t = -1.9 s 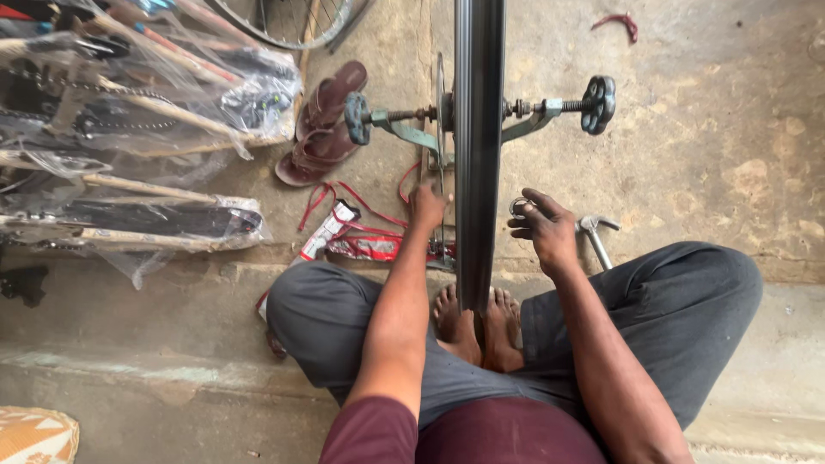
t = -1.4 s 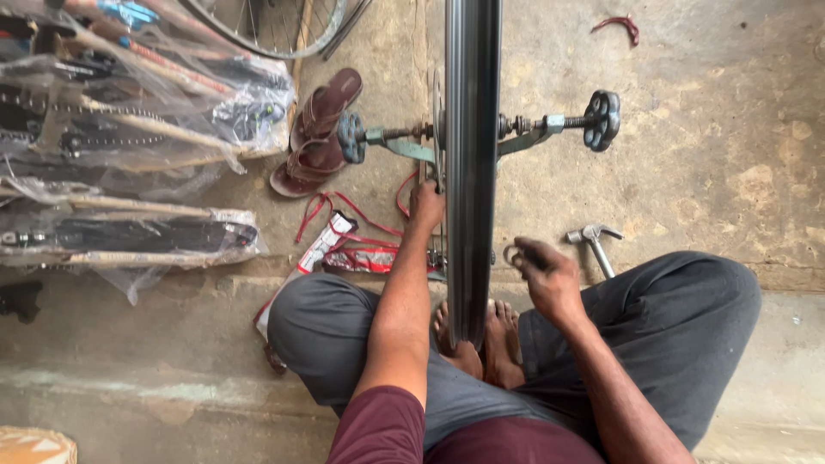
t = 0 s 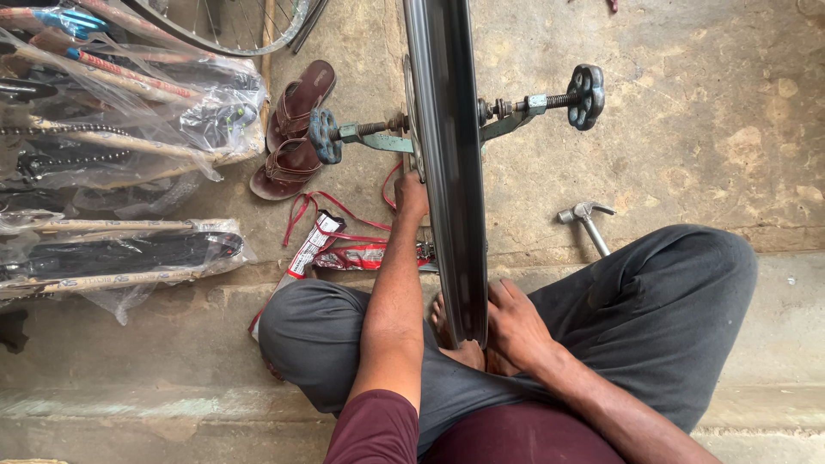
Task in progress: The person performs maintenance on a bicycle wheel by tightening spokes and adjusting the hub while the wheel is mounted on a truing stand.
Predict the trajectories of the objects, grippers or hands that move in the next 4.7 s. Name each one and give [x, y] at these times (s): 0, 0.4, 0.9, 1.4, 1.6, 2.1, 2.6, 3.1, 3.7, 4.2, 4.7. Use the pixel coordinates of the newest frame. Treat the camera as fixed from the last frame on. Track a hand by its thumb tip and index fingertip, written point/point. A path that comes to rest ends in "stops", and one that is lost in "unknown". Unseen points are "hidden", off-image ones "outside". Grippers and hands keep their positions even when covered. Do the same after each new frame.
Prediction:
black-rimmed spoked bicycle wheel: [450, 135] [446, 134] [435, 133] [450, 122] [443, 125] [443, 131] [491, 131] [467, 143] [469, 118] stops
small round metal spoke wrench: [489, 303] [493, 320] [522, 226] [478, 223] [471, 248] [477, 251] [487, 256] [511, 267] hidden hidden hidden
left hand: [434, 176]/[429, 179] [427, 177]/[430, 178] [423, 188]/[426, 186] [465, 257]/[465, 256] [451, 261]/[452, 258] [451, 269]/[455, 265] [478, 358]/[475, 322] [470, 287]/[457, 252] [451, 199]/[421, 134] [383, 176]/[376, 100] [372, 178]/[391, 124]
right hand: [483, 321]/[474, 299] [473, 370]/[486, 332] [529, 230]/[525, 213] [481, 223]/[479, 209] [470, 253]/[464, 241] [472, 267]/[466, 266] [495, 311]/[481, 298] [483, 279]/[477, 242] [471, 195]/[478, 165] [497, 159]/[456, 129] [499, 168]/[486, 148]

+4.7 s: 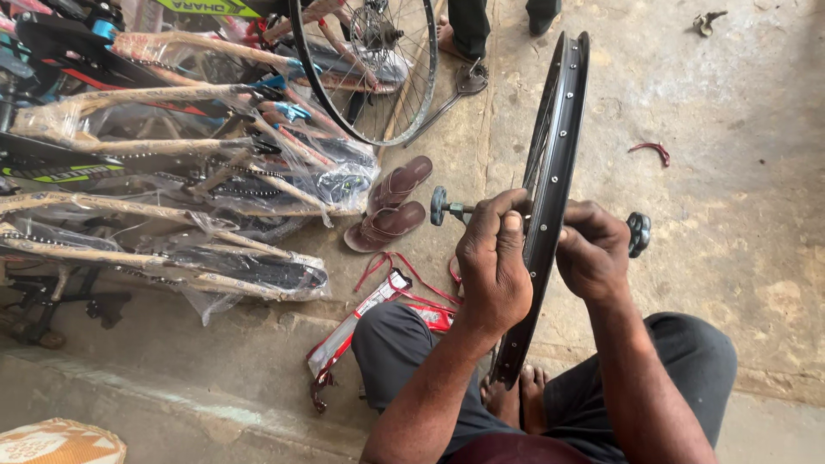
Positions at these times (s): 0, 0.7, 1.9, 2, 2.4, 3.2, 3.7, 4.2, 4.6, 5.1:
left hand: [511, 217]/[522, 197] [538, 218]/[529, 190] [539, 230]/[533, 200] [538, 228]/[529, 200] [541, 236]/[532, 203] [539, 272]/[530, 241] [518, 222]/[525, 201] [516, 207]/[525, 185] [534, 211]/[532, 181] [544, 216]/[533, 182]
right hand: [560, 234]/[555, 222] [560, 236]/[545, 218] [543, 257]/[530, 229] [537, 243]/[557, 233] [537, 235]/[546, 225] [542, 202]/[554, 203] [550, 237]/[546, 222] [559, 247]/[558, 229] [526, 215]/[539, 203] [551, 263]/[551, 246]

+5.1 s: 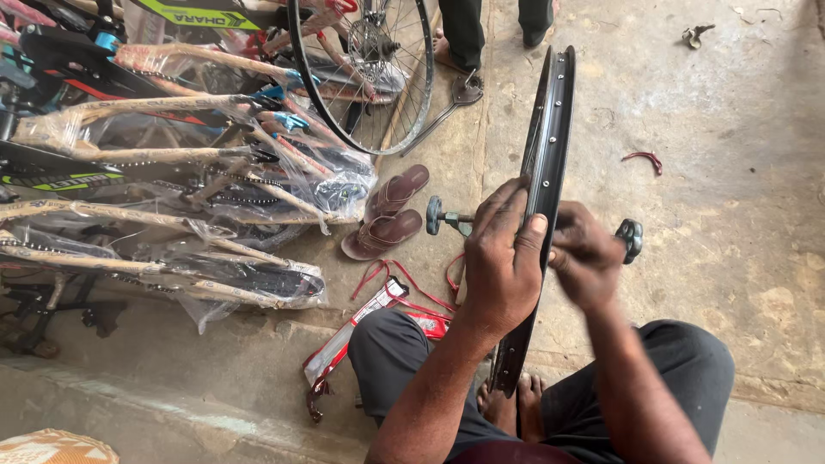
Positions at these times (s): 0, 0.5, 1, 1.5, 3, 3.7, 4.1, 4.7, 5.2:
left hand: [536, 212]/[526, 179] [526, 213]/[525, 188] [536, 220]/[526, 185] [526, 266]/[511, 228] [535, 237]/[525, 212] [529, 237]/[521, 208] [529, 237]/[529, 219] [501, 232]/[510, 206] [532, 234]/[523, 210]
right hand: [545, 259]/[544, 243] [562, 251]/[539, 226] [551, 251]/[549, 244] [517, 215]/[509, 204] [537, 276]/[521, 240] [553, 263]/[530, 246] [536, 267]/[536, 248] [554, 261]/[526, 244] [527, 262]/[528, 242]

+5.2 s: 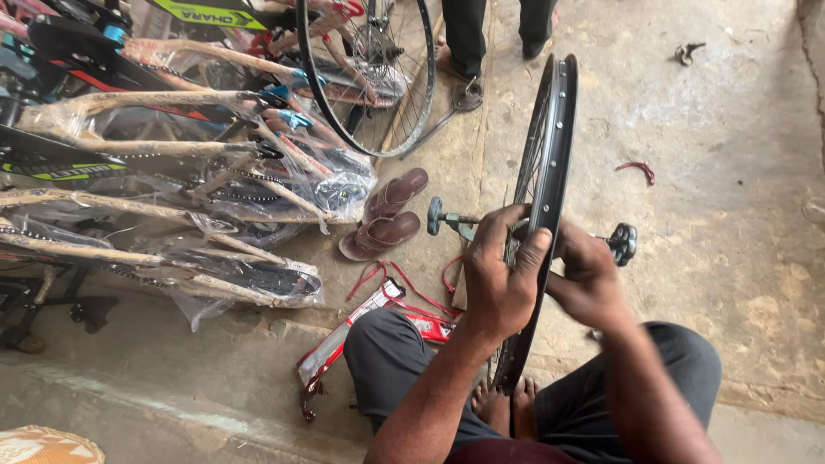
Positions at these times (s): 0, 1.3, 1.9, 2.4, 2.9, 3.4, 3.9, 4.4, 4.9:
black-rimmed spoked bicycle wheel: [543, 219] [539, 216] [528, 227] [528, 227] [522, 230] [522, 232] [518, 233] [514, 231] [513, 237]
left hand: [540, 232]/[531, 209] [513, 325]/[519, 315] [479, 318]/[476, 316] [487, 334]/[486, 327] [495, 349]/[490, 332] [497, 349]/[491, 333] [497, 353]/[492, 346] [514, 352]/[502, 328] [510, 354]/[504, 344]
right hand: [532, 261]/[534, 242] [578, 281]/[577, 276] [524, 270]/[527, 267] [529, 263]/[521, 264] [520, 268]/[520, 277] stops

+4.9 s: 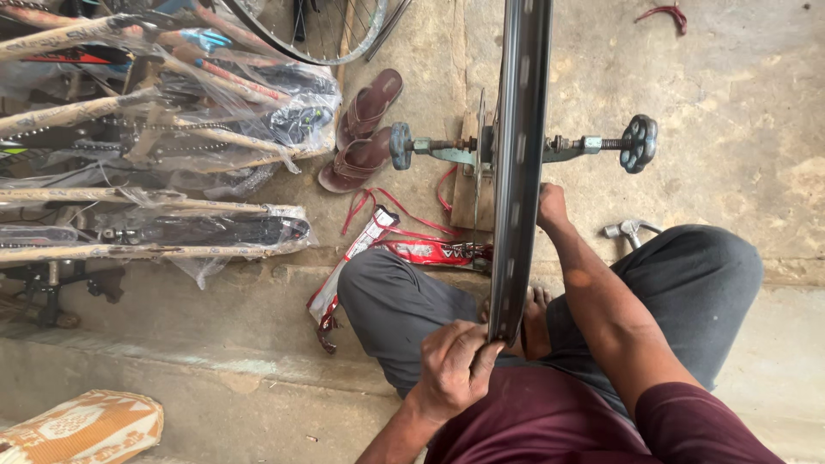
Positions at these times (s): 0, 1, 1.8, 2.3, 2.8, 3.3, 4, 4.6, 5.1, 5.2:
black-rimmed spoked bicycle wheel: [518, 152] [504, 146] [505, 139] [512, 141] [522, 134] [520, 129] [483, 129] [496, 131] [499, 127] [502, 126]
small round metal spoke wrench: hidden [533, 299] hidden hidden [521, 339] [523, 323] [505, 303] hidden hidden hidden
left hand: [498, 342]/[490, 332] [501, 340]/[498, 324] [504, 268]/[481, 213] [465, 252]/[491, 267] [514, 329]/[507, 323] [502, 337]/[509, 321] [493, 268]/[485, 255] [504, 274]/[496, 257] [487, 286]/[498, 284] [487, 293]/[497, 289]
right hand: [525, 189]/[529, 197] [530, 298]/[539, 285] [512, 243]/[513, 206] [487, 261]/[505, 272] [501, 392]/[507, 379] [524, 357]/[515, 347] [510, 301]/[500, 290] [502, 284]/[500, 282] [500, 293]/[494, 291] [501, 298]/[499, 294]

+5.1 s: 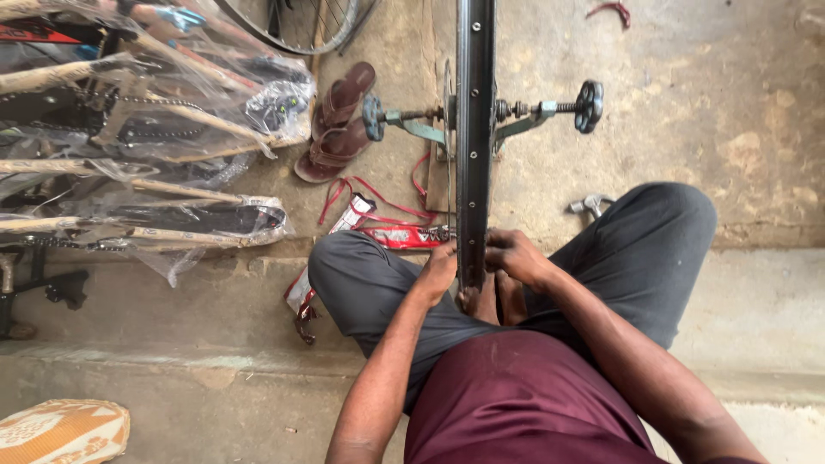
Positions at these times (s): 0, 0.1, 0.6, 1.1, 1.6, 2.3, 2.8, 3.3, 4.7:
black-rimmed spoked bicycle wheel: [473, 119] [475, 118] [483, 118] [482, 121] [487, 119] [493, 119] [489, 125] [485, 127] [497, 124]
left hand: [469, 248]/[479, 248] [470, 255]/[479, 253] [485, 261]/[476, 257] [492, 264]/[481, 248] [483, 266]/[481, 260] [461, 264]/[461, 273] [477, 249]/[469, 230] [469, 228]/[464, 209] [476, 258]/[486, 253]
right hand: [482, 252]/[477, 252] [484, 257]/[481, 254] [488, 244]/[484, 231] [487, 241]/[478, 243] [494, 240]/[487, 236] [492, 243]/[486, 244] [492, 273]/[490, 265] [507, 235]/[497, 220] [491, 272]/[484, 265]

